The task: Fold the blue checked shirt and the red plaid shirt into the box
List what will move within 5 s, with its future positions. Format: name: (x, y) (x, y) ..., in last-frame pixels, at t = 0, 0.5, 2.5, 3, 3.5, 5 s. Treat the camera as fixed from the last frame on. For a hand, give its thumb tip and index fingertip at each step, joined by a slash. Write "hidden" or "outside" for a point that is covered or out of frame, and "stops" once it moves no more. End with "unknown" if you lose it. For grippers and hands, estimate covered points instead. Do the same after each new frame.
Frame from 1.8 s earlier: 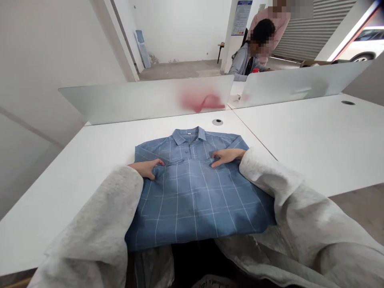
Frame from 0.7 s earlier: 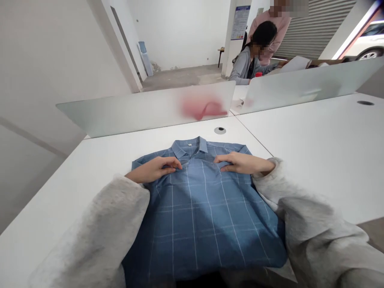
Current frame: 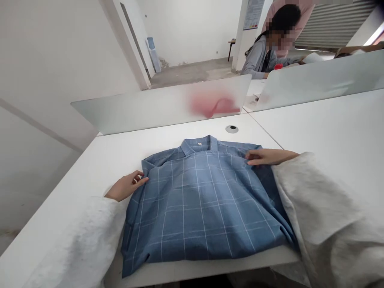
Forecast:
blue checked shirt: (204, 204) (203, 203) (204, 190) (202, 188) (208, 187) (202, 183)
left hand: (148, 177)/(144, 177) (156, 174)/(153, 168) unknown
right hand: (248, 163)/(247, 161) (246, 167)/(251, 169) (263, 159)/(258, 147) (264, 152)/(259, 145) (235, 178)/(226, 166) (260, 185)/(245, 172)

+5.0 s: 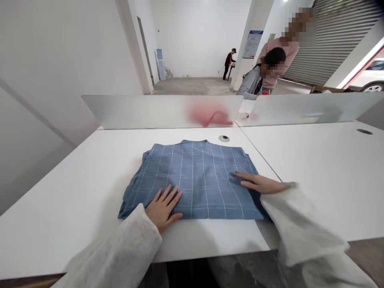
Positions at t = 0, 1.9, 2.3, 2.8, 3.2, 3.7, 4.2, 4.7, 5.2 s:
blue checked shirt: (193, 180) (197, 181) (199, 183) (199, 187) (196, 183) stops
left hand: (180, 215)/(181, 193) outside (131, 211)/(127, 209) (124, 213)/(123, 213) (201, 203)/(198, 190) (181, 170)/(179, 159) (168, 157)/(163, 150) (183, 162)/(183, 154) (158, 155)/(151, 150)
right hand: (241, 185)/(231, 174) (266, 211)/(266, 201) (277, 207)/(275, 208) (281, 206)/(278, 201) (227, 206)/(220, 192) (218, 172)/(213, 160) (216, 154)/(217, 148) (204, 159)/(202, 150) (234, 150)/(235, 146)

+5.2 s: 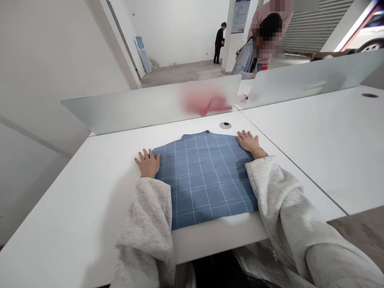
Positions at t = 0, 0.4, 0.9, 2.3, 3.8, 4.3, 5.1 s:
blue checked shirt: (204, 178) (204, 178) (204, 178) (226, 183) (176, 197) (173, 189) (173, 186)
left hand: (160, 154)/(151, 149) (234, 181)/(228, 164) (179, 196)/(171, 185) (294, 205)/(281, 184) (148, 221)/(133, 211) (183, 202)/(177, 188) (181, 203)/(173, 184)

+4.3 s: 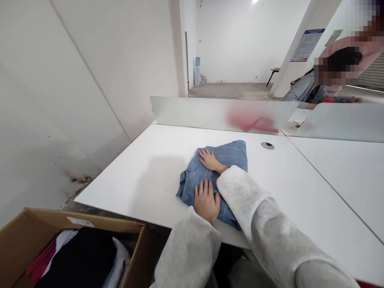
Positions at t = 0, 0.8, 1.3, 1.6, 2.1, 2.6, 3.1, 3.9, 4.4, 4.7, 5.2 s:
blue checked shirt: (213, 178) (226, 168) (226, 168) (226, 168) (226, 168) (247, 176) (249, 180) (248, 180) (210, 232) (71, 230) outside
left hand: (217, 192)/(214, 180) (219, 189)/(218, 171) (236, 206)/(233, 190) (238, 207)/(235, 190) (263, 216)/(256, 197) (268, 213)/(261, 198) (203, 155)/(196, 158) (208, 154)/(204, 149) (184, 179)/(179, 174) outside unknown
right hand: (199, 159)/(199, 151) (217, 212)/(205, 204) (224, 178)/(216, 168) (222, 165)/(217, 157) (231, 155)/(223, 151) (255, 142)/(250, 142) (250, 147)/(248, 153) (244, 152)/(242, 147) (210, 165)/(207, 159) (137, 148)/(138, 132) outside

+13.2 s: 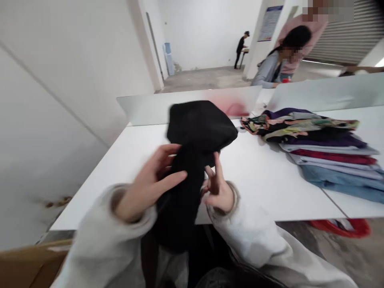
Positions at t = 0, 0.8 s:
black garment: (192, 160) outside
left hand: (180, 175)/(176, 154) (234, 163)/(233, 165)
right hand: (204, 194)/(215, 153) (336, 151)/(328, 148)

